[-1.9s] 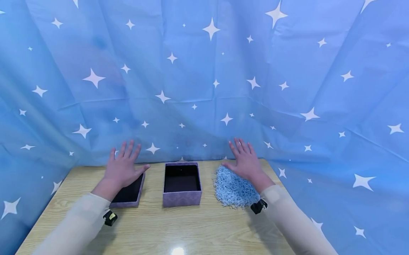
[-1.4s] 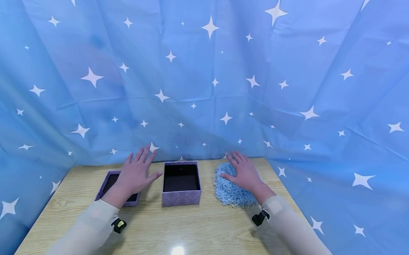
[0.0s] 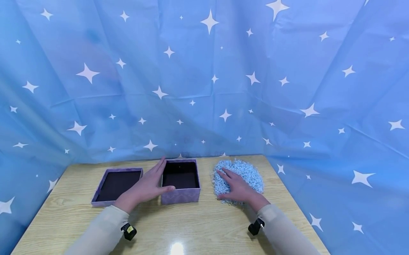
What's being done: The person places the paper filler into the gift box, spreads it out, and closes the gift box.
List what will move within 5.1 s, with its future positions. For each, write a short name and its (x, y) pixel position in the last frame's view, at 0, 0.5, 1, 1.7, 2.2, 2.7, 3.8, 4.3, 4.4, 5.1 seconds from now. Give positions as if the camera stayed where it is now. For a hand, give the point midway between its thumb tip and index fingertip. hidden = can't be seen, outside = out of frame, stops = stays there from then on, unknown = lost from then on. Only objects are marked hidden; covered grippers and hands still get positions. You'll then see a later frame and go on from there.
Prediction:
light blue shredded paper filler: (238, 180) (239, 180) (239, 179) (230, 176) (222, 173) (207, 172) (194, 181) stops
right hand: (222, 184) (222, 183) (226, 177) (229, 166) (222, 161) (204, 160) (175, 172) (196, 164) (204, 164) (210, 172)

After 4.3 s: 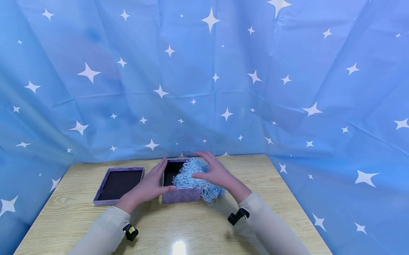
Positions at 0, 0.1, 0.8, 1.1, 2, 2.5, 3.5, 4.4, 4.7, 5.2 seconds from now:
light blue shredded paper filler: (197, 179) (197, 179) (196, 179) (195, 178) (191, 174) (179, 175) (178, 176) (178, 175) (175, 175) (172, 176)
right hand: (197, 164) (205, 164) (212, 171) (209, 171) (198, 164) (178, 167) (182, 170) (188, 174) (181, 175) (181, 178)

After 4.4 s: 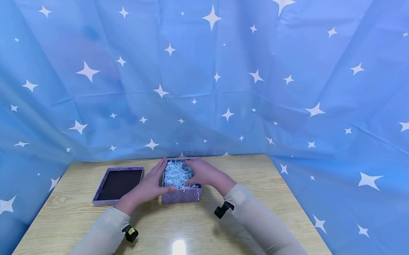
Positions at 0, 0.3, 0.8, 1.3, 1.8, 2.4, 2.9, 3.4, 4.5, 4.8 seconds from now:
light blue shredded paper filler: (178, 175) (175, 176) (172, 177) (177, 178) (173, 177) (173, 177) (179, 182) (171, 181) (173, 180) (176, 179)
right hand: (188, 175) (181, 175) (181, 178) (179, 174) (179, 177) (180, 177) (173, 180) (172, 180) (178, 177) (181, 179)

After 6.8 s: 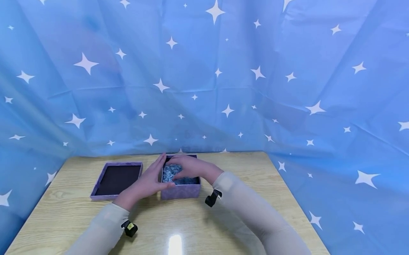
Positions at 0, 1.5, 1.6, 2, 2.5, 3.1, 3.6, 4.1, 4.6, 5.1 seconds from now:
left hand: (175, 168) (175, 169) (175, 168) (175, 168) (175, 169) (175, 168) (175, 168) (152, 159) (115, 165) (106, 175)
right hand: (174, 173) (182, 174) (180, 177) (178, 179) (174, 179) (180, 176) (179, 176) (163, 167) (132, 180) (133, 186)

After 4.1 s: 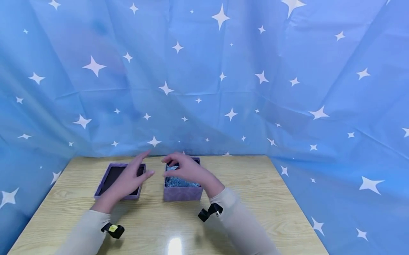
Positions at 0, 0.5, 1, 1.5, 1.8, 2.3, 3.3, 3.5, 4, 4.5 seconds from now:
purple gift box lid with ribbon bow: (120, 181) (120, 181) (122, 181) (121, 180) (121, 180) (120, 172) (142, 165) (150, 166) (169, 167) (184, 171)
left hand: (156, 160) (119, 165) (110, 175) (112, 184) (112, 184) (109, 176) (130, 170) (138, 170) (157, 173) (170, 179)
right hand: (166, 168) (136, 181) (136, 187) (138, 185) (137, 184) (134, 175) (160, 168) (169, 168) (189, 170) (204, 175)

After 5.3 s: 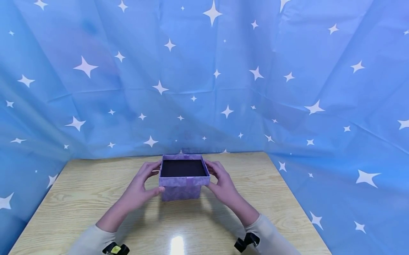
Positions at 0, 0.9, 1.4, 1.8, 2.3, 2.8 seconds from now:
right hand: (207, 171) (210, 168) (211, 159) (206, 170) (203, 171) (201, 170)

